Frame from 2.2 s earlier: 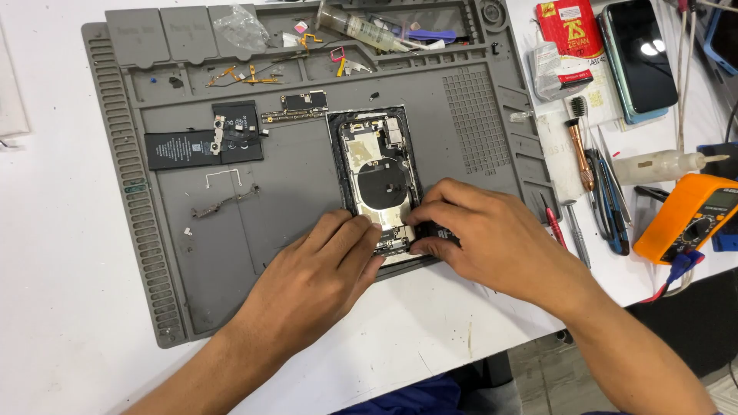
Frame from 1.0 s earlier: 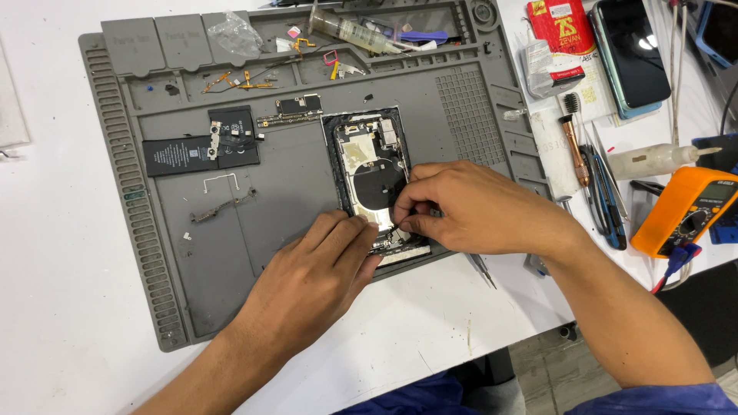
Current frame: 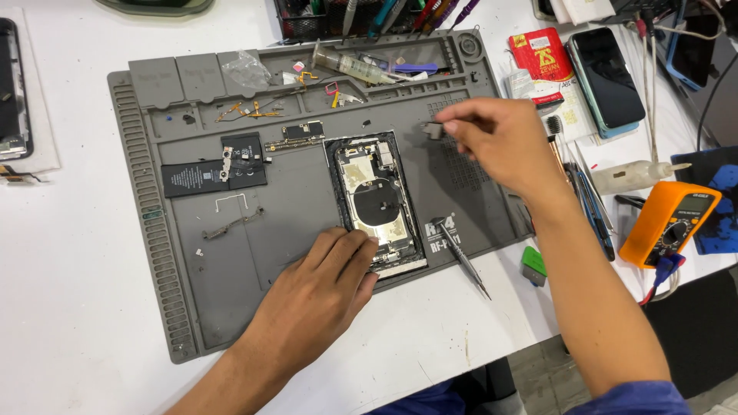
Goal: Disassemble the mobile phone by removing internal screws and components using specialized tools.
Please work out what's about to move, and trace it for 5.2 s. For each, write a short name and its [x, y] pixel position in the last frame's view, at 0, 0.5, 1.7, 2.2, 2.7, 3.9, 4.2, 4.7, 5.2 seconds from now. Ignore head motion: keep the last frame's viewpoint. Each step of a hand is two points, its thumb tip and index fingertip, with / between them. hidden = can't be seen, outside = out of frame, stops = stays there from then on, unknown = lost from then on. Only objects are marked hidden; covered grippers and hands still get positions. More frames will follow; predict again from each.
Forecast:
silver and black speaker module: [434, 130] [345, 123] stops
right hand: [449, 130]/[437, 120] [356, 114]/[358, 108] [434, 255]/[434, 250] [412, 265]/[407, 256] [410, 249]/[396, 260] [399, 257]/[395, 260] [398, 256]/[395, 261] [403, 255]/[395, 262] [392, 256]/[381, 250]

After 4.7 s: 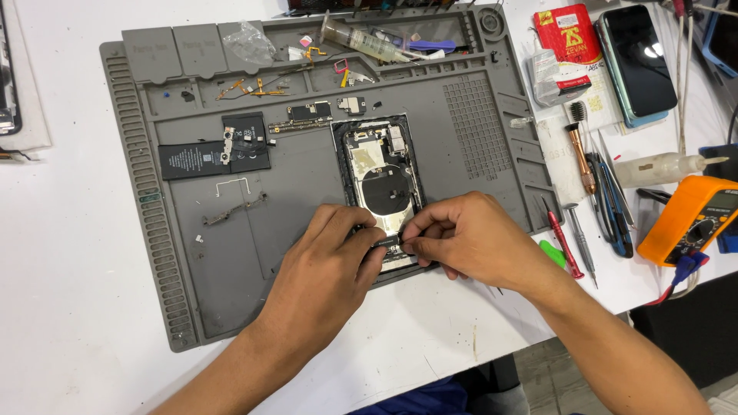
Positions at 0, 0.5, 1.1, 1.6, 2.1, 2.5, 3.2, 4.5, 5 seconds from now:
black rectangular vibration motor: [389, 241] [390, 243] [407, 109] [387, 94] [396, 93] [403, 92] stops
left hand: [382, 246]/[377, 242] [381, 253]/[379, 243] [389, 267]/[377, 235] [382, 267]/[379, 235] [386, 265]/[384, 233] [358, 248]/[355, 208] [359, 242]/[350, 200] [365, 246]/[346, 195] [374, 254]/[362, 206]
right hand: [413, 244]/[404, 252] [401, 245]/[389, 238] [417, 104]/[418, 114] [397, 89]/[398, 92] [393, 104]/[393, 115] [503, 183]/[501, 188] [438, 188]/[432, 152] [448, 206]/[438, 180] [467, 203]/[464, 179]

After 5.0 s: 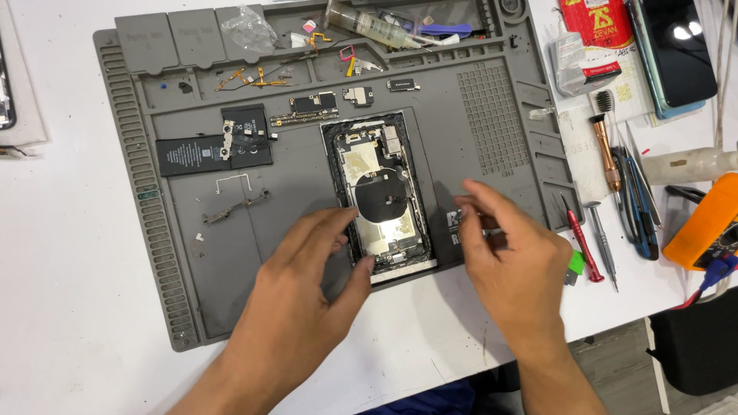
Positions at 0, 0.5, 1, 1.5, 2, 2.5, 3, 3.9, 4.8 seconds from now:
silver precision screwdriver: [475, 245] [473, 234] [487, 249] [452, 257] [513, 237] [587, 227] [489, 248] [445, 277] [396, 271]
left hand: [368, 265]/[357, 212] [389, 276]/[383, 250] [385, 275]/[385, 249] [418, 308]/[414, 278] [412, 312]/[397, 292] [340, 263]/[356, 248] [355, 270]/[367, 257] [437, 338]/[411, 322] [351, 284]/[376, 261]
right hand: [471, 209]/[468, 183] [466, 238]/[483, 220] [497, 228]/[493, 212] [456, 273]/[467, 212] [505, 253]/[564, 192] [575, 237]/[675, 196] [492, 262]/[543, 195] [440, 297]/[474, 219] [395, 276]/[422, 263]

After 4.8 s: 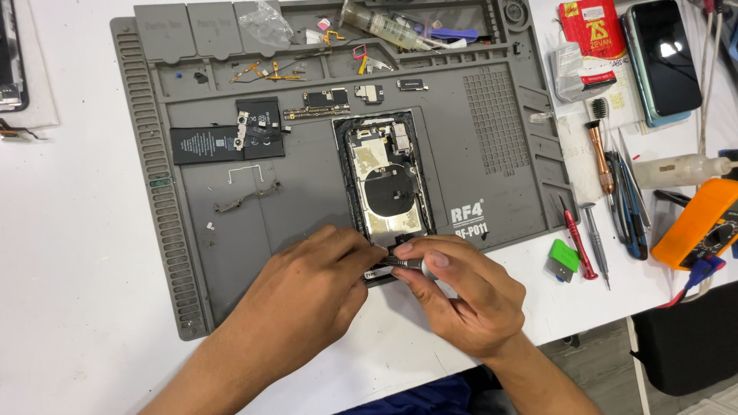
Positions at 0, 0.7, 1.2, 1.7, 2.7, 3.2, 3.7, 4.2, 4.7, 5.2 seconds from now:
opened phone chassis: [386, 191] [384, 190] [385, 188] [385, 188] [386, 192] [385, 192] [385, 193] [385, 193] [387, 193] [394, 169]
silver precision screwdriver: [406, 264] [396, 281] [387, 277] [388, 273] [399, 268] [399, 270] [401, 268] [419, 254] [534, 213] [611, 161]
left hand: [355, 280]/[380, 258] [380, 272]/[383, 226] [377, 271]/[385, 225] [382, 272]/[384, 225] [381, 274]/[385, 227] [381, 273]/[385, 226] [382, 273]/[385, 226] [382, 275]/[384, 226] [379, 276]/[384, 226] [444, 178]/[443, 200]
right hand: [400, 271]/[431, 257] [392, 285]/[398, 290] [372, 293]/[386, 298] [392, 277]/[397, 287] [388, 275]/[420, 270] [408, 280]/[419, 267] [394, 273]/[424, 263] [416, 268]/[455, 230] [525, 229]/[611, 179] [605, 164]/[694, 138]

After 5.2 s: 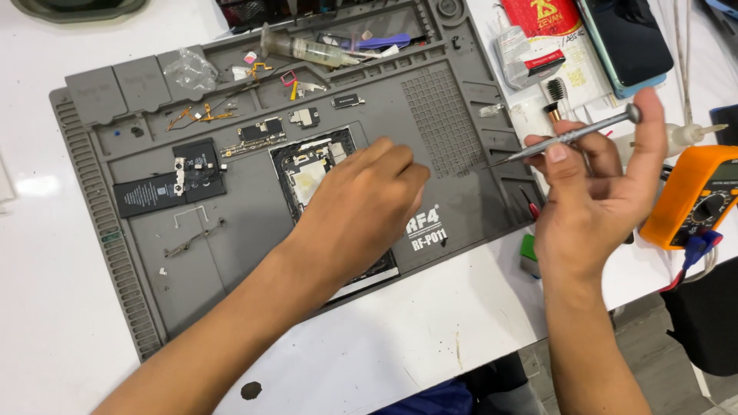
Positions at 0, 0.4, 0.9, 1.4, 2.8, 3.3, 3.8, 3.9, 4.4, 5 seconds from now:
left hand: [393, 180]/[393, 203] [424, 166]/[409, 176] [411, 152]/[405, 159] [414, 147]/[418, 162] [425, 171]/[419, 175] [430, 156]/[428, 166] [415, 162]/[412, 174] [403, 166]/[404, 176] [409, 170]/[399, 184] [409, 171]/[403, 175]
right hand: [555, 142]/[649, 100] [554, 154]/[643, 112] [553, 154]/[642, 113] [553, 153]/[642, 111] [555, 155]/[645, 115] stops

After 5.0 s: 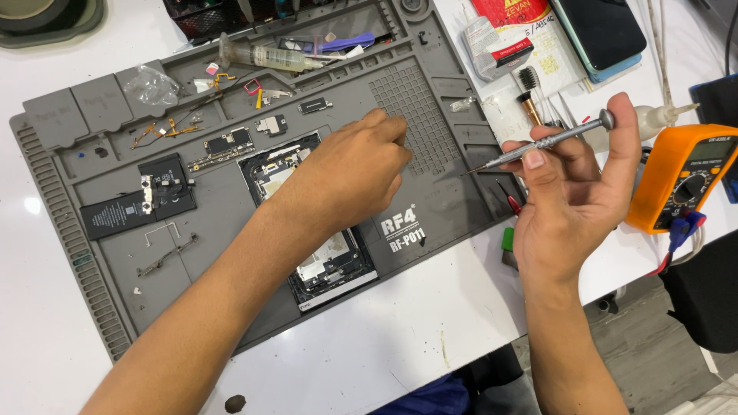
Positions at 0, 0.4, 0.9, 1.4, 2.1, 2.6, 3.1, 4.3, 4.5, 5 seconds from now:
opened phone chassis: [323, 254] [323, 254] [323, 254] [323, 254] [323, 254] [323, 254] [306, 215] [317, 213] [316, 211] [315, 208]
silver precision screwdriver: [543, 143] [536, 145] [480, 144] [471, 145] [481, 147] [540, 156] [453, 228] [580, 208] [579, 194] [579, 194]
left hand: [389, 173]/[383, 177] [385, 171]/[390, 173] [368, 181]/[376, 174] [392, 189]/[401, 188] [390, 184]/[400, 194] [352, 223]/[351, 233] [326, 292]/[317, 271] [325, 304]/[322, 279] [324, 301]/[319, 277] [325, 298]/[321, 267]
right hand: [533, 150]/[621, 101] [529, 152]/[617, 102] [472, 151]/[534, 103] [466, 154]/[519, 107] [477, 152]/[531, 107] [526, 173]/[627, 112] [461, 245]/[457, 219] [580, 222]/[590, 210] [599, 173]/[596, 168] [551, 102]/[566, 106]

